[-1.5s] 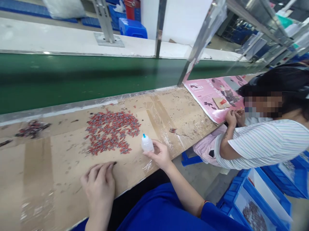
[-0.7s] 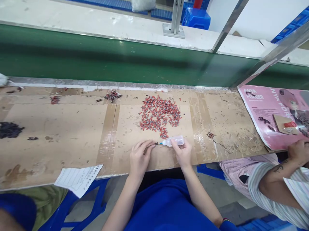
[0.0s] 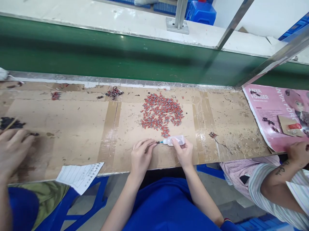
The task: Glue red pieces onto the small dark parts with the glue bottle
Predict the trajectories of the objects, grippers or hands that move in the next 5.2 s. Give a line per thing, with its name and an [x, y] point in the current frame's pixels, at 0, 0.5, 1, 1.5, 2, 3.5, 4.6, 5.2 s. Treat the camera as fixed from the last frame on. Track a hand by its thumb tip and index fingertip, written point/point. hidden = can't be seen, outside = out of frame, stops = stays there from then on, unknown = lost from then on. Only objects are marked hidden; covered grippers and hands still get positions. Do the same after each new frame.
small clear glue bottle with blue nozzle: [174, 141] [175, 141] [176, 141] [189, 134] stops
small dark part: [158, 142] [158, 142] [158, 143] [158, 142] hidden [162, 145] [165, 148] [164, 151]
left hand: [154, 143]/[156, 142] [154, 143]/[155, 142] [154, 143]/[156, 142] [157, 140]/[158, 138] [160, 136]/[162, 138] [161, 147]/[161, 146] [166, 151]/[166, 147] [166, 152]/[167, 151]
right hand: [172, 139]/[171, 140] [173, 139]/[172, 140] [174, 139]/[173, 140] [183, 135]/[194, 134] [182, 146]/[187, 144] [164, 145]/[165, 146] [167, 148]/[167, 146] [168, 153]/[168, 146]

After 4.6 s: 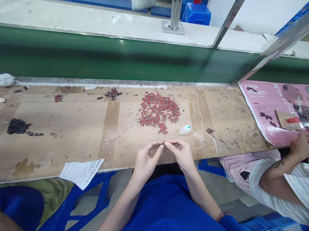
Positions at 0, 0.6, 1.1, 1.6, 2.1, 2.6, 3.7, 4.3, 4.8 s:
small clear glue bottle with blue nozzle: [185, 130] [185, 130] [185, 130] [185, 130] [185, 130] [185, 130] [187, 133] [192, 137] [179, 139]
small dark part: [162, 144] [162, 146] [172, 143] [166, 145] [167, 146] [207, 126] hidden hidden hidden
small red piece: [165, 143] [166, 146] [175, 142] [168, 145] [170, 145] [210, 126] hidden hidden hidden
small dark part: hidden hidden hidden hidden hidden hidden [140, 142] [142, 134] [160, 144]
left hand: [163, 146]/[164, 143] [164, 148]/[165, 146] [169, 153]/[168, 142] [165, 150]/[166, 146] [168, 150]/[168, 146] [48, 127]/[38, 126] [139, 143]/[142, 140] [142, 133]/[146, 134] [158, 145]/[160, 142]
right hand: [164, 143]/[164, 142] [165, 148]/[165, 141] [177, 145]/[178, 139] [169, 147]/[171, 140] [171, 148]/[173, 142] [209, 124]/[212, 123] [181, 137]/[185, 125] [190, 134]/[188, 133] [175, 137]/[177, 139]

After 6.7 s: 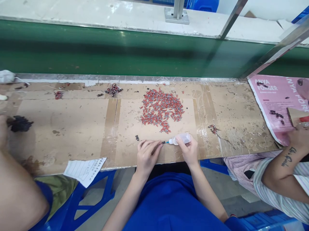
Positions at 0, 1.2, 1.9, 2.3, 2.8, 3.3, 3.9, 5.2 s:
small clear glue bottle with blue nozzle: [180, 139] [189, 128] stops
small dark part: [163, 142] [156, 141] [156, 141] [158, 139] [161, 140] [162, 143] [161, 146] [163, 150]
small red piece: hidden [167, 132] [168, 132] [168, 135] [164, 140] [164, 142] [163, 145] [166, 148]
left hand: [161, 144]/[162, 142] [153, 144]/[156, 142] [154, 145]/[156, 142] [159, 143]/[159, 140] [162, 145]/[162, 140] [161, 147]/[164, 143] [162, 147]/[164, 145] [165, 152]/[167, 152]
right hand: [177, 138]/[178, 140] [171, 135]/[166, 133] [171, 133]/[167, 132] [170, 136]/[165, 133] [165, 141]/[163, 140] [163, 142]/[163, 142] [163, 146]/[161, 144] [167, 151]/[166, 150]

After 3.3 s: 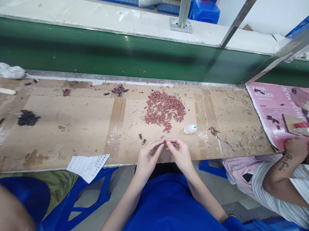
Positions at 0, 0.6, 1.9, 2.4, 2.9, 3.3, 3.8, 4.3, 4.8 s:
small clear glue bottle with blue nozzle: [190, 129] [190, 129] [190, 129] [190, 129] [190, 129] [190, 130] [191, 137] [185, 142] [183, 144]
small dark part: [164, 142] [163, 145] [166, 148] [170, 149] [196, 139] hidden hidden hidden hidden
small red piece: [166, 142] [166, 144] [169, 147] [173, 149] [199, 139] hidden hidden hidden hidden
small dark part: [141, 136] [141, 136] [141, 136] [141, 136] [141, 136] [142, 135] [163, 147] stops
left hand: [163, 146]/[166, 143] [165, 146]/[166, 145] [167, 151]/[170, 151] [171, 152]/[173, 152] [163, 143]/[167, 132] [131, 140]/[145, 137] [162, 148]/[164, 147] stops
right hand: [165, 142]/[165, 142] [166, 145]/[164, 143] [170, 150]/[168, 149] [175, 151]/[170, 150] [201, 140]/[197, 138] [186, 134]/[191, 125] [192, 138]/[189, 134] [182, 141]/[181, 141] [179, 143]/[179, 145]

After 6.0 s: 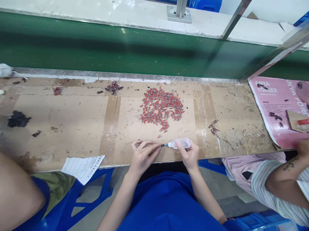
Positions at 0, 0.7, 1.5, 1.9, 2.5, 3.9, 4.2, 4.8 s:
small clear glue bottle with blue nozzle: [180, 144] [188, 132] [185, 130] stops
small dark part: [162, 146] [162, 145] [165, 147] [162, 145] [168, 149] stops
left hand: [158, 146]/[160, 146] [159, 141]/[160, 141] [162, 146]/[165, 143] [161, 144]/[163, 145] [167, 150]/[168, 149] [167, 150]/[169, 149] [170, 150]/[170, 146] [169, 150]/[170, 149]
right hand: [176, 142]/[177, 144] [180, 133]/[192, 131] [167, 146]/[166, 144] [170, 145]/[166, 144] [169, 146]/[166, 145] [170, 150]/[169, 146] [172, 148]/[171, 145] [170, 152]/[171, 147]

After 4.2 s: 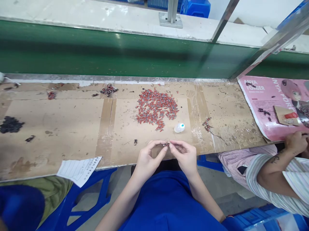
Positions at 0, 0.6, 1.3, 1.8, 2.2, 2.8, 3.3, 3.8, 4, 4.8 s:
small clear glue bottle with blue nozzle: [180, 128] [180, 128] [180, 128] [180, 128] [179, 132] [170, 135] stops
small dark part: [165, 145] [164, 147] [173, 141] hidden hidden hidden hidden hidden hidden hidden
small red piece: [168, 143] [167, 146] [177, 141] hidden hidden hidden hidden hidden hidden hidden
small dark part: [136, 142] [136, 142] [136, 142] [138, 140] [154, 140] stops
left hand: [166, 147]/[166, 144] [165, 148]/[166, 147] [164, 147]/[160, 135] [137, 143]/[138, 141] [152, 142]/[154, 138] [151, 142]/[150, 133] [151, 142]/[151, 136] stops
right hand: [168, 145]/[167, 143] [166, 149]/[167, 144] [180, 141]/[180, 138] [175, 135]/[181, 125] [177, 136]/[178, 131] [169, 133]/[169, 135] stops

